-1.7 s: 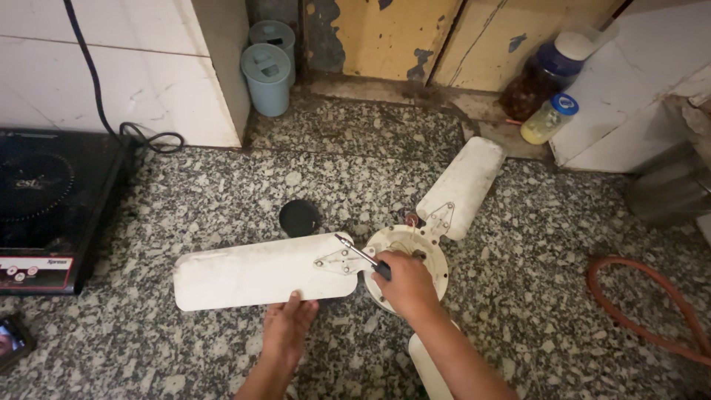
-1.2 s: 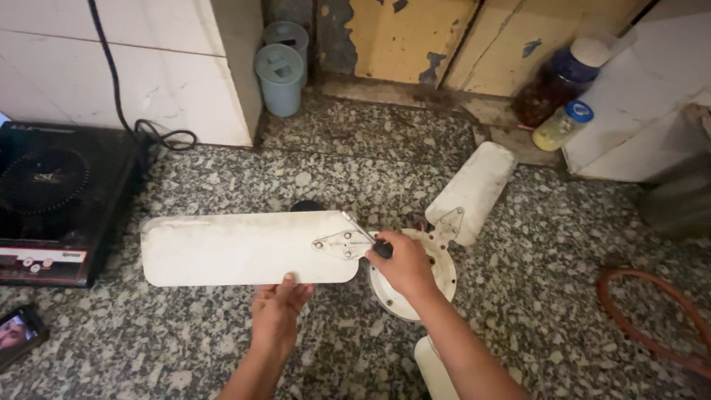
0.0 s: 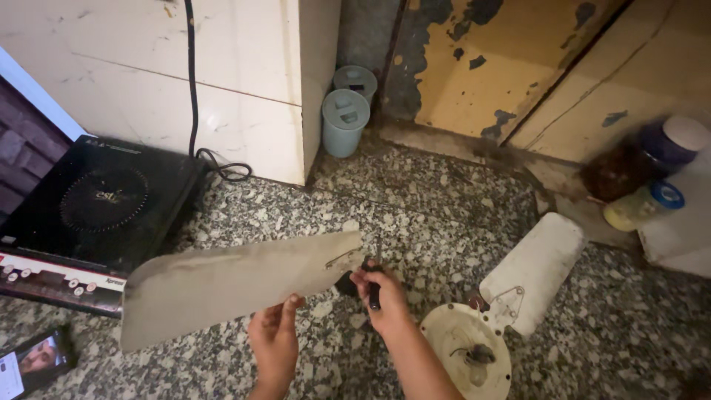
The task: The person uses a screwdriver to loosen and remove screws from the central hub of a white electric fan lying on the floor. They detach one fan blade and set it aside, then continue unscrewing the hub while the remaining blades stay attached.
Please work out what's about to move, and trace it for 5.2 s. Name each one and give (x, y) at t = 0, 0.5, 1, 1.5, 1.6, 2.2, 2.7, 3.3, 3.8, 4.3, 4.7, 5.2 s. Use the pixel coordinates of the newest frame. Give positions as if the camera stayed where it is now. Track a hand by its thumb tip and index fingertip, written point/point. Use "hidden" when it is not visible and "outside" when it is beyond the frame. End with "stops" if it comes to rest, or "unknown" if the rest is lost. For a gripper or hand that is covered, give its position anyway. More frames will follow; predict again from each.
white fan blade with bracket: (239, 284) (211, 289) (287, 303) (301, 297) (303, 297) (310, 302) stops
white fan hub with two blades: (464, 351) (464, 351) (464, 351) (460, 353) (460, 351) (462, 359) (461, 363) (460, 358) (460, 364) stops
black-handled screwdriver: (372, 278) (381, 277) (425, 296) (438, 326) (437, 330) (430, 355) (441, 365) (444, 357) (446, 326) (417, 318) stops
left hand: (291, 300)/(294, 296) (258, 325)/(258, 316) (281, 331)/(284, 330) (285, 314)/(286, 312) (286, 314)/(285, 311) (362, 298)/(369, 290) (369, 293)/(371, 291) (428, 371)/(426, 364) (429, 369)/(425, 343) stops
right hand: (369, 275)/(370, 265) (372, 275)/(375, 262) (417, 310)/(416, 289) (430, 347)/(431, 332) (428, 351)/(432, 337) (428, 379)/(434, 353) (438, 385)/(440, 367) (432, 374)/(434, 365) (441, 346)/(447, 332) (429, 339)/(427, 324) stops

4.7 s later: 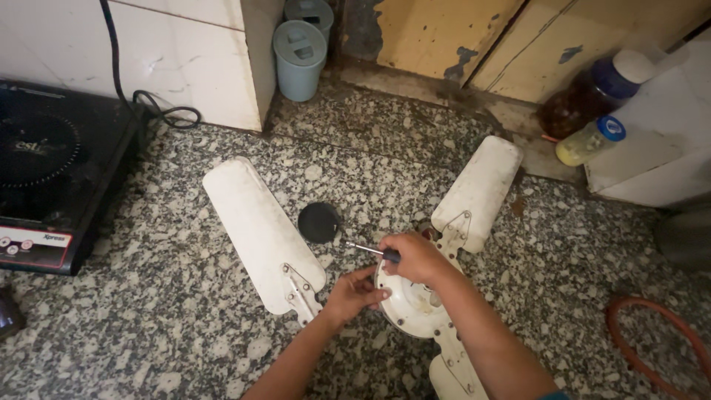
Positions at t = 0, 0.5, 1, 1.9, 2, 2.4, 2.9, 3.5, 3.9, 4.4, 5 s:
black-handled screwdriver: (375, 251) (376, 248) (378, 246) (418, 272) (419, 273) (413, 276) (410, 274) (406, 271) (399, 269) (397, 267) (397, 263)
left hand: (386, 294)/(384, 271) (387, 295)/(383, 271) (387, 284)/(383, 260) (384, 277)/(382, 268) (384, 277)/(383, 269) (384, 277)/(381, 267) (384, 277)/(381, 268) (383, 277)/(382, 267) (384, 278)/(383, 267) (387, 279)/(385, 267) (396, 272)/(395, 260)
right hand: (385, 271)/(382, 254) (386, 271)/(385, 258) (384, 273)/(383, 257) (433, 288)/(428, 266) (436, 291)/(431, 273) (445, 289)/(424, 277) (442, 286)/(421, 276) (438, 282)/(421, 275) (422, 271)/(409, 263) (408, 265)/(407, 255) (392, 268)/(409, 253)

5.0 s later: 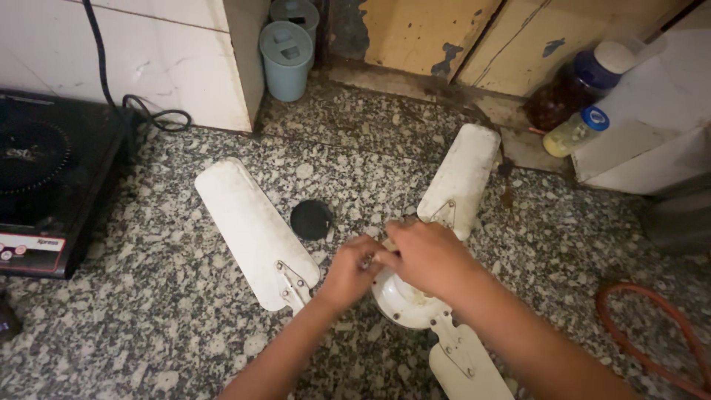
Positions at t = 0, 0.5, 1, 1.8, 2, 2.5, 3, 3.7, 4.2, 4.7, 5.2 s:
black-handled screwdriver: (387, 253) (389, 252) (396, 250) (394, 251) (389, 249) (394, 252) (399, 252) (397, 252) (398, 258) (393, 273) (390, 268)
left hand: (387, 263)/(386, 251) (392, 265)/(395, 244) (392, 263)/(398, 242) (393, 262)/(396, 242) (398, 266)/(395, 244) (397, 265)/(399, 245) (394, 262)/(397, 241) (393, 268)/(401, 243) (399, 271)/(405, 251) (392, 306)/(372, 264) (383, 296)/(372, 262)
right hand: (382, 258)/(399, 243) (390, 263)/(386, 237) (395, 264)/(400, 242) (393, 262)/(389, 235) (387, 255)/(405, 244) (391, 271)/(401, 237) (405, 262)/(404, 240) (387, 273)/(400, 235) (384, 273)/(398, 236) (409, 265)/(399, 245) (416, 271)/(404, 251)

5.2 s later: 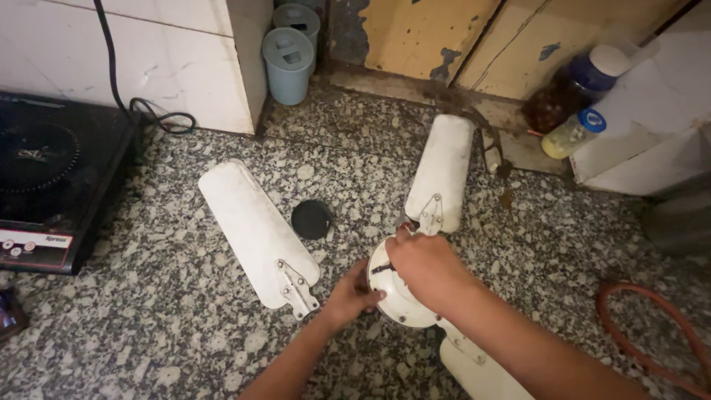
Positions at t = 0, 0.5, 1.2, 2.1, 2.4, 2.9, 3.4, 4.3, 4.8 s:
black-handled screwdriver: (388, 267) (390, 259) (390, 259) (388, 257) (396, 251) (410, 241) (401, 260) (401, 275) (385, 265)
left hand: (383, 296)/(372, 262) (379, 286)/(373, 262) (378, 287)/(373, 263) (381, 289)/(369, 259) (386, 289)/(369, 252) (342, 235)/(339, 228) (327, 223)/(330, 219) (376, 288)/(374, 277) (374, 292)/(374, 280)
right hand: (413, 269)/(401, 249) (414, 260)/(404, 241) (396, 270)/(399, 239) (418, 268)/(412, 266) (379, 295)/(370, 291) (419, 252)/(419, 243) (410, 273)/(409, 265) (396, 292)/(402, 281) (381, 281)/(390, 266)

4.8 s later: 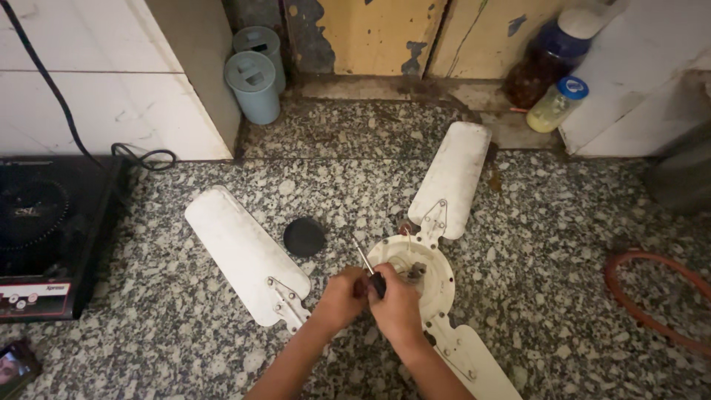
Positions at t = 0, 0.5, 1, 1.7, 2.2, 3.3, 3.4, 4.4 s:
black-handled screwdriver: (371, 270) (379, 277) (386, 281) (387, 282) (386, 280) (385, 276) (385, 277) (373, 277)
left hand: (367, 297)/(366, 286) (362, 287)/(364, 283) (363, 283)/(362, 284) (366, 283)/(368, 277) (374, 300)/(368, 279) (374, 295)/(368, 276) (375, 295)/(368, 276) (375, 296)/(359, 260)
right hand: (370, 286)/(376, 270) (373, 291)/(383, 276) (378, 296)/(385, 282) (377, 296)/(384, 283) (376, 295)/(383, 283) (418, 287)/(396, 278) (417, 287)/(396, 280) (384, 274)/(375, 255)

